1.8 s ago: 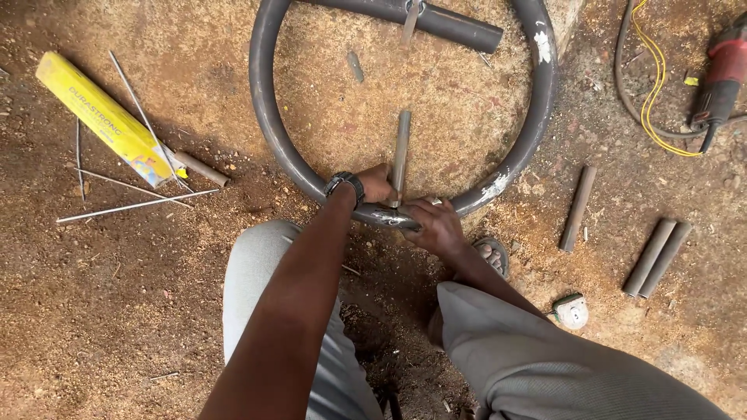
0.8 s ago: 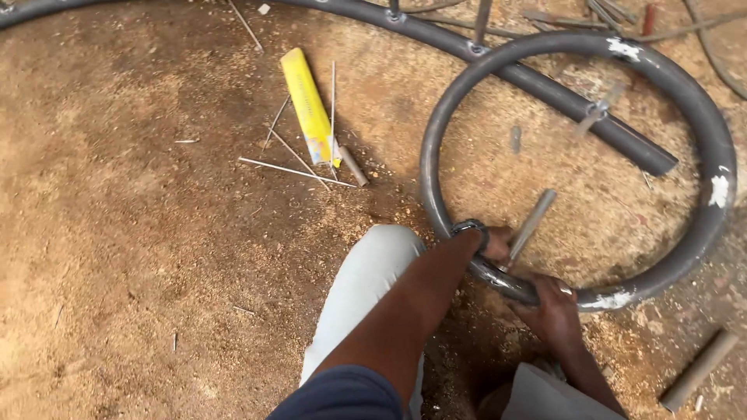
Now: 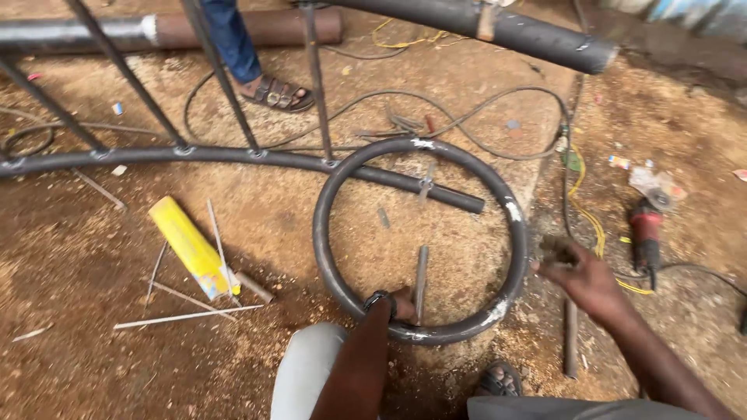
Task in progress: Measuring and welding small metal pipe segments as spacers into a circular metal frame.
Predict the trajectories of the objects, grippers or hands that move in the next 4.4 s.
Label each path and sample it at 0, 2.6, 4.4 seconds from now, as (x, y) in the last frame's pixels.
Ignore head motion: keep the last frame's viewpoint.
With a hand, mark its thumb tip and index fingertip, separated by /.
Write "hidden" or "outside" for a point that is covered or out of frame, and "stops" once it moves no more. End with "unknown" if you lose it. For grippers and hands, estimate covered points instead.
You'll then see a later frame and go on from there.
short metal pipe segment: (420, 283) (383, 283) (445, 261)
left hand: (417, 323)/(413, 296) (386, 330)/(371, 289) (445, 300)/(439, 279)
right hand: (534, 268)/(550, 241) outside outside/(733, 316)

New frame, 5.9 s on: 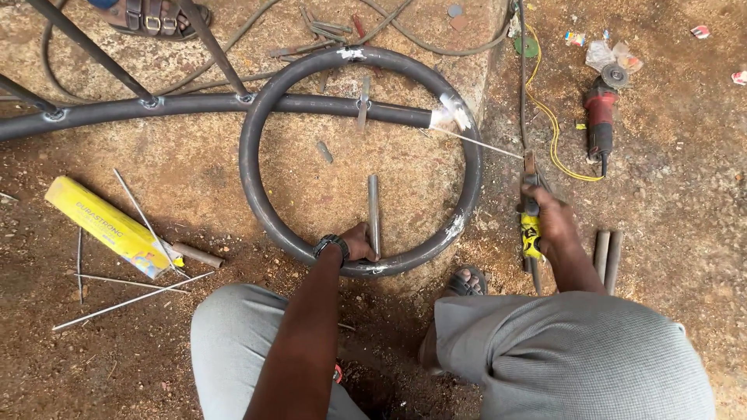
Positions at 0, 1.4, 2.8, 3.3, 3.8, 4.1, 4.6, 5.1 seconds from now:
welding electrode holder with rod: (531, 212) (517, 274) (493, 251) (493, 251) (493, 251) (493, 251) (493, 251) (506, 276)
left hand: (377, 260)/(371, 232) (381, 266)/(376, 239) (372, 246)/(371, 229) (379, 209)/(374, 215) stops
right hand: (522, 193)/(524, 193) (506, 290)/(533, 281) (374, 253)/(378, 249) (377, 261)/(382, 254) (377, 272)/(376, 258) (376, 272)/(375, 260) (385, 259)/(384, 239) (501, 298)/(522, 290)

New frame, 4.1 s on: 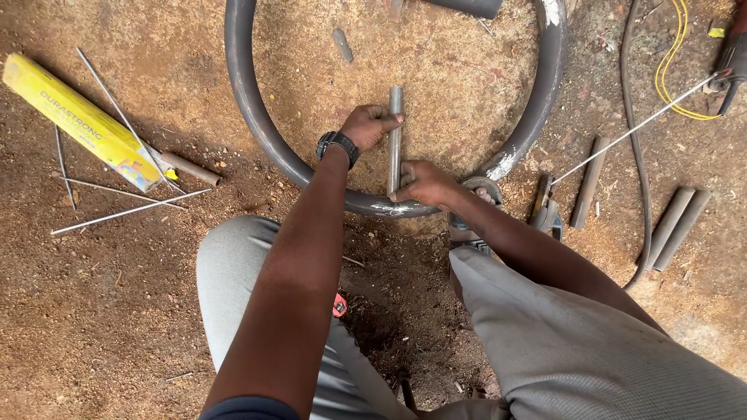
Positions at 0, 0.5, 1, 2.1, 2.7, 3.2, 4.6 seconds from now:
right hand: (393, 199)/(393, 182) (405, 192)/(408, 162) (531, 243)/(558, 237) (383, 194)/(395, 171) (393, 192)/(391, 174) (394, 192)/(392, 176) (392, 200)/(392, 179)

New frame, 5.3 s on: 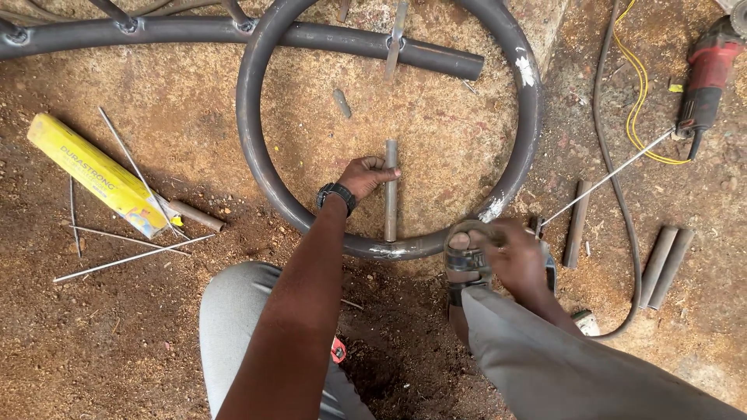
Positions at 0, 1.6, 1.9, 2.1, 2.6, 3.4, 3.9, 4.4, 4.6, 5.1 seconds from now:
welding electrode holder with rod: (542, 250) hidden (622, 170) (610, 190) (582, 196) (531, 257) (538, 242) (529, 257) (527, 260) (532, 252)

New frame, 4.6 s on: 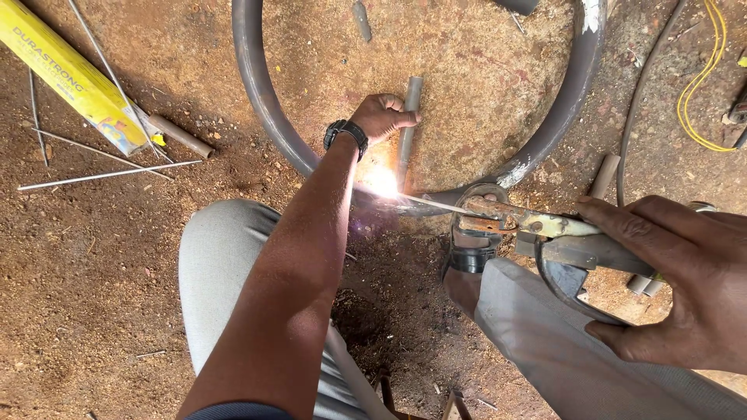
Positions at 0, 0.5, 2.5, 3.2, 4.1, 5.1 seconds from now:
grey metal pipe ring: (418, 49) (418, 49) (418, 49) (418, 49) (418, 49) (417, 19)
short metal pipe segment: (407, 133) (408, 134) (413, 133) (407, 134) (415, 129) (357, 168)
short metal pipe segment: (602, 180) (602, 180) (602, 180) (602, 180) (623, 187) (634, 88)
welding electrode holder with rod: (563, 240) (579, 231) outside (641, 258) (646, 263) (646, 263)
left hand: (418, 121)/(411, 117) (421, 122)/(412, 118) (422, 119)/(411, 110) (417, 117)/(406, 112) (415, 98)/(407, 98) (280, 25)/(214, 3)
right hand: (604, 330)/(588, 194) (601, 326)/(596, 186) (717, 266)/(731, 255) (590, 260)/(637, 263) (579, 206)/(596, 205) (559, 103)/(572, 109)

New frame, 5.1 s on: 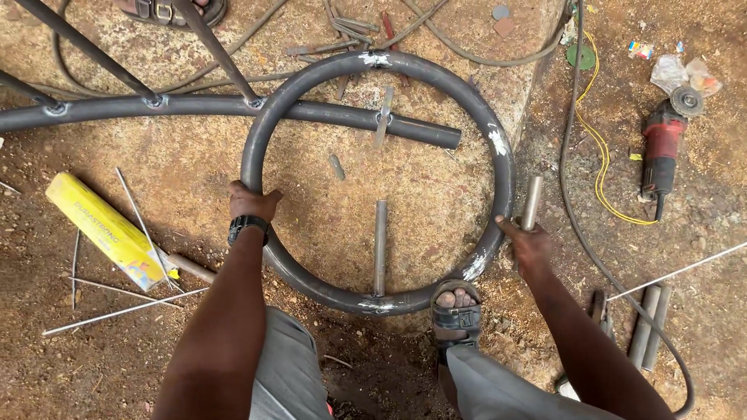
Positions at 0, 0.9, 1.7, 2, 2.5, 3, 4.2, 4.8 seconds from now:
grey metal pipe ring: (377, 183) (346, 209) stops
short metal pipe segment: (531, 209) (480, 230) (412, 202) (361, 179) (370, 154) (365, 145) stops
left hand: (283, 194)/(236, 186) (242, 230)/(213, 227) (414, 240)/(413, 223) (379, 213)/(379, 201) (382, 187)/(375, 171) (378, 175)/(376, 165) stops
right hand: (499, 222)/(512, 225) (458, 250)/(474, 261) (413, 213)/(412, 209) (403, 243)/(414, 222) (496, 343)/(500, 326) (493, 344)/(494, 334) (493, 339)/(493, 331) (495, 335)/(496, 328)

